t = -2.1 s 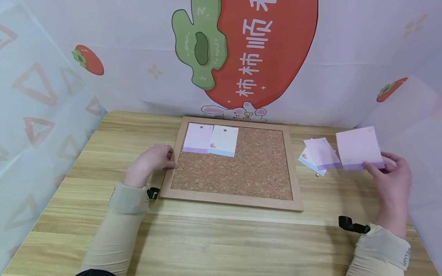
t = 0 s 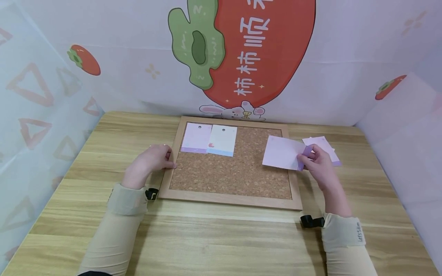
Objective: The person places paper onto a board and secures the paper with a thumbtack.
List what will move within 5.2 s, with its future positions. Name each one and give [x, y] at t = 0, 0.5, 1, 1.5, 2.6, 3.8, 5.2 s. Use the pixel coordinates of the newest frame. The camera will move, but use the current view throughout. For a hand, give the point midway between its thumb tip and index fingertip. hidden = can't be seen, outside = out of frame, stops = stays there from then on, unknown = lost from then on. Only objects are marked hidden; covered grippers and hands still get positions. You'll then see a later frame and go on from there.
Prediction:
pink note paper with purple stripe: [286, 153] [281, 155] [280, 156] [275, 155] [258, 144] [250, 143] [249, 143]
right hand: [298, 156] [292, 156] [292, 155] [286, 159] [267, 148] [257, 146] [254, 150]

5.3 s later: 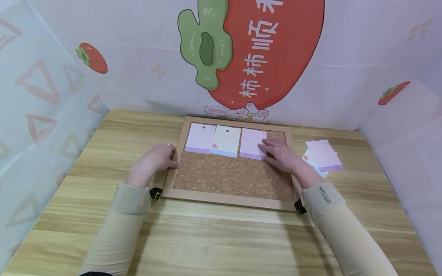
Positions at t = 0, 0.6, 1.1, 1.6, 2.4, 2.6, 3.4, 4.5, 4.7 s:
left hand: [172, 163] [172, 163] [172, 164] [168, 151] [160, 143] [161, 145] [165, 146] [167, 144] [171, 141]

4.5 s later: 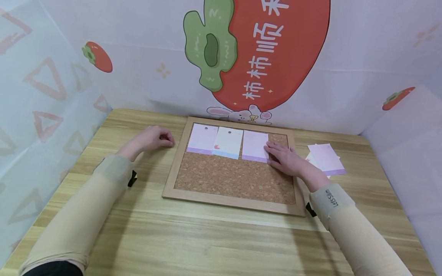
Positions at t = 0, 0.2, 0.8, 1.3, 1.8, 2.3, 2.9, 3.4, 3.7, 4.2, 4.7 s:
small metal thumbtack: [173, 143] [178, 140] [198, 139] [219, 148] [227, 151] [237, 144] [252, 137] [256, 133] stops
left hand: [169, 144] [173, 141] [193, 140] [213, 149] [221, 152] [232, 144] [248, 136] [253, 134] stops

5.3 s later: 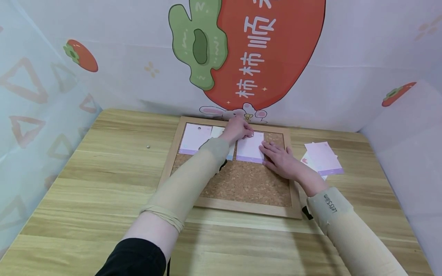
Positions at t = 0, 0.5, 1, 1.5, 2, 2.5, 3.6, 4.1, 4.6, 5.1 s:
left hand: [250, 134] [250, 133] [249, 133] [248, 132] [248, 133] [247, 133] [247, 133] [247, 131] [246, 131] [225, 129]

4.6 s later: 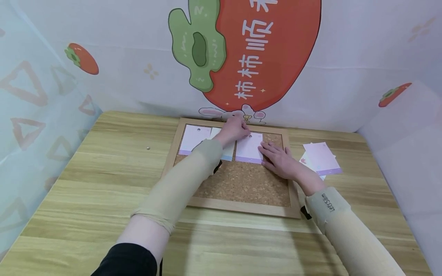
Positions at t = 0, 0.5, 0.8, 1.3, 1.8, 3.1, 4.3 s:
left hand: [245, 132] [224, 130] [201, 137] [174, 144] [168, 148] [169, 153] [170, 153]
right hand: [258, 155] [258, 154] [258, 155] [259, 155] [269, 163] [303, 156] [328, 166]

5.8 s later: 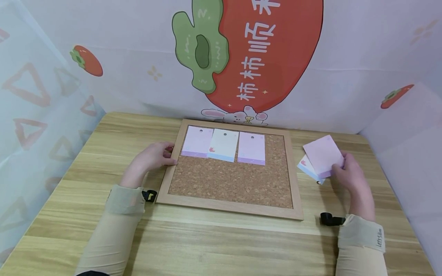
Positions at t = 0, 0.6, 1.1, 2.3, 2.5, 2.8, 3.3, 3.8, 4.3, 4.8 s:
pink note paper with purple stripe: [324, 156] [327, 149] [309, 154] [272, 174] [271, 173] [273, 176] [271, 183] stops
right hand: [337, 160] [338, 155] [318, 159] [277, 171] [277, 165] [278, 162] [275, 172] [275, 174] [275, 175] [277, 182]

